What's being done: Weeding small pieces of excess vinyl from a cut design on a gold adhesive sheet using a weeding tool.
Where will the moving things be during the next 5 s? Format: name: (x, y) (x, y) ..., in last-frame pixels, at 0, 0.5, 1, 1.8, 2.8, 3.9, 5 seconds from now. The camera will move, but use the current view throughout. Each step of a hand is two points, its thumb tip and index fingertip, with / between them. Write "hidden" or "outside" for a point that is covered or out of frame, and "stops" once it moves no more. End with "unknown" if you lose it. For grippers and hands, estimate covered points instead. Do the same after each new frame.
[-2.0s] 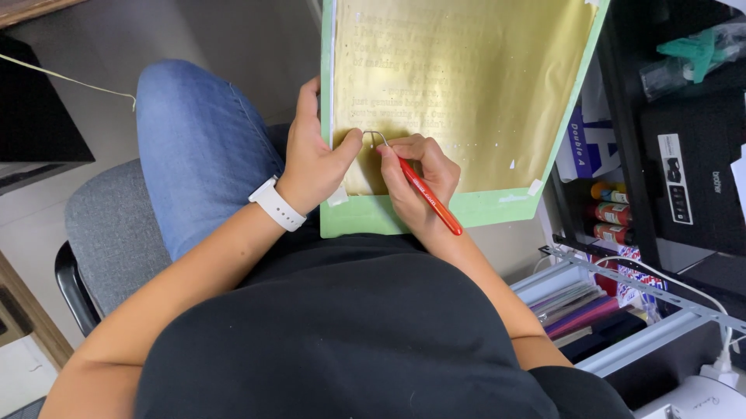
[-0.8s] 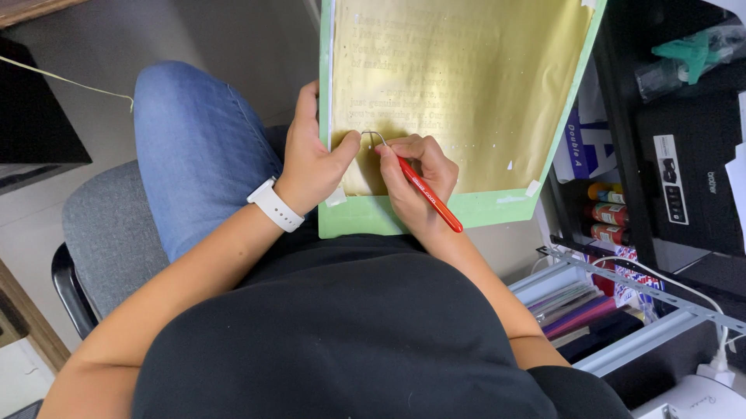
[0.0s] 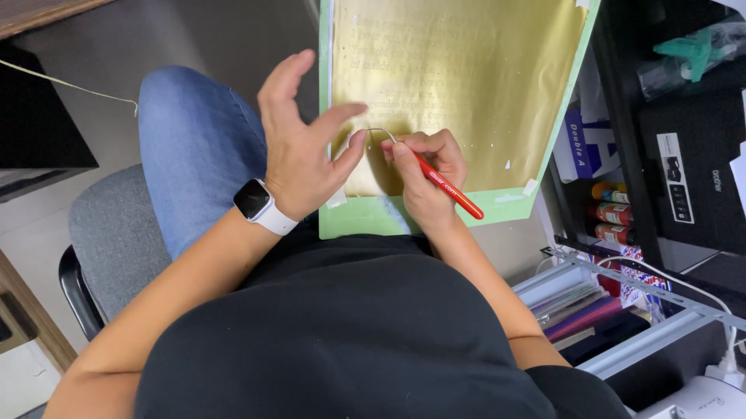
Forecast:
red-handled weeding hook: (438, 178) (441, 181) (439, 189) (427, 191) (433, 183) (418, 168) (416, 172)
left hand: (361, 122)/(362, 110) (361, 122)/(337, 84) (371, 133)/(334, 63) (369, 133)/(348, 87) (373, 131)/(355, 90) (350, 140)/(277, 66) (348, 139)/(300, 80)
right hand: (399, 146)/(410, 152) (408, 140)/(415, 151) (404, 148)/(412, 159) (396, 151)/(401, 159) (398, 146)/(405, 155) (373, 139)/(379, 148) (372, 141)/(378, 152)

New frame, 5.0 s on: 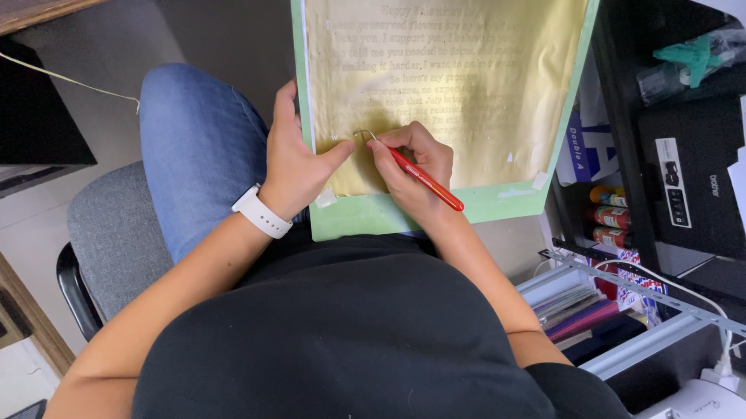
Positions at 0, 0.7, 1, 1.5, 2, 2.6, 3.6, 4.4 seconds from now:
left hand: (351, 140)/(304, 80) (351, 141)/(308, 84) (346, 145)/(307, 79) (347, 149)/(311, 83) (346, 145)/(313, 85) (348, 142)/(325, 104) (346, 136)/(343, 143) (349, 137)/(307, 84)

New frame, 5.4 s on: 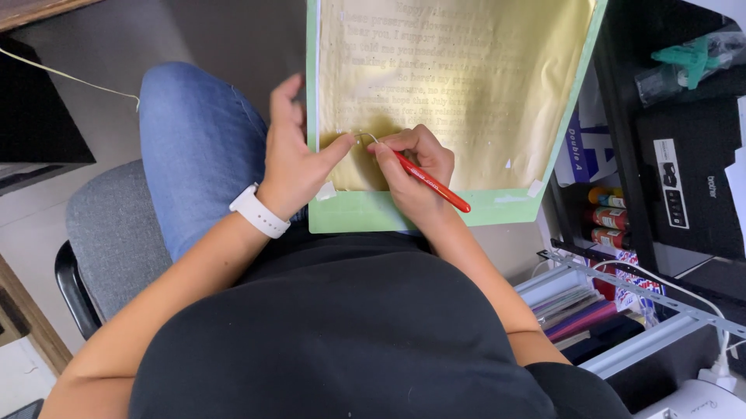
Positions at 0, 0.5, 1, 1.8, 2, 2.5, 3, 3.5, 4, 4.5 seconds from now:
left hand: (354, 137)/(301, 80) (351, 136)/(309, 73) (349, 138)/(316, 81) (346, 140)/(330, 101) (350, 141)/(328, 95) (346, 136)/(335, 112) (338, 145)/(312, 80) (340, 152)/(313, 77) (343, 151)/(320, 80) (344, 152)/(322, 81)

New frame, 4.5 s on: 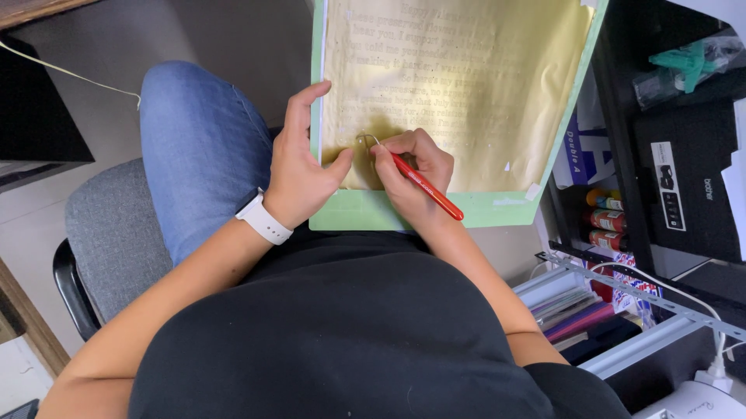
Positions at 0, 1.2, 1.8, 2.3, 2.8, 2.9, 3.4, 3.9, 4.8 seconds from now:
left hand: (346, 152)/(325, 82) (345, 153)/(326, 83) (347, 149)/(329, 83) (348, 136)/(327, 82) (353, 135)/(353, 124) (351, 134)/(351, 133) (353, 149)/(345, 120) (350, 143)/(340, 112) (351, 135)/(352, 116)

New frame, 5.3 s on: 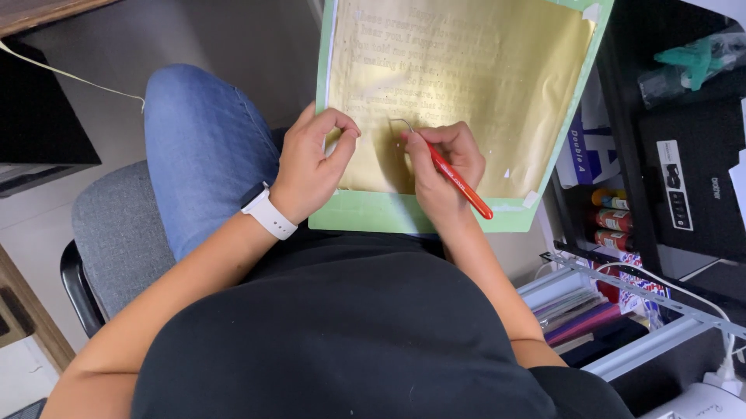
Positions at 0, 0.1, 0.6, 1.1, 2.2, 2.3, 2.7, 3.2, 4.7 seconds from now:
red-handled weeding hook: (451, 173) (446, 178) (433, 184) (430, 184) (436, 177) (436, 177) (433, 177) (442, 172) (439, 181)
green cutting mat with gold vinyl sheet: (449, 104) (447, 104) (448, 104) (450, 104) (450, 104) (450, 104) (450, 104) (450, 103) (435, 95)
left hand: (351, 131)/(354, 135) (357, 134)/(354, 135) (367, 130)/(348, 116) (370, 128)/(350, 112) (367, 126)/(348, 110) (364, 124)/(349, 111) (366, 127)/(349, 109) (372, 128)/(367, 115) (370, 134)/(284, 38)
right hand: (413, 134)/(421, 136) (408, 139)/(417, 143) (400, 147)/(407, 151) (398, 146)/(403, 150) (400, 144)/(408, 146) (401, 141)/(408, 145) (401, 142)/(406, 146) (401, 140)/(409, 140) (403, 146)/(404, 149)

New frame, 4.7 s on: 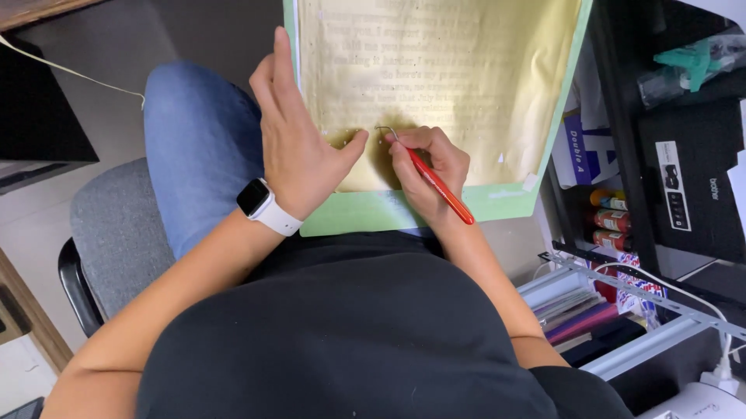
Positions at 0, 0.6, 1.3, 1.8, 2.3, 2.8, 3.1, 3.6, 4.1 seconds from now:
red-handled weeding hook: (434, 179) (425, 181) (431, 177) (430, 176) (431, 175) (445, 169) (483, 160) (451, 179) (444, 183)
left hand: (365, 132)/(277, 36) (370, 131)/(287, 35) (372, 130)/(290, 35) (371, 129)/(291, 36) (372, 131)/(290, 36) (376, 122)/(369, 135) (374, 130)/(365, 126) (390, 148)/(379, 125) (390, 145)/(377, 136)
right hand: (398, 144)/(399, 147) (394, 144)/(392, 148) (397, 142)/(396, 143) (396, 142)/(395, 144) (394, 140)/(396, 144) (402, 141)/(408, 143) (446, 118)/(453, 130) (419, 138)/(423, 147) (415, 141)/(416, 148)

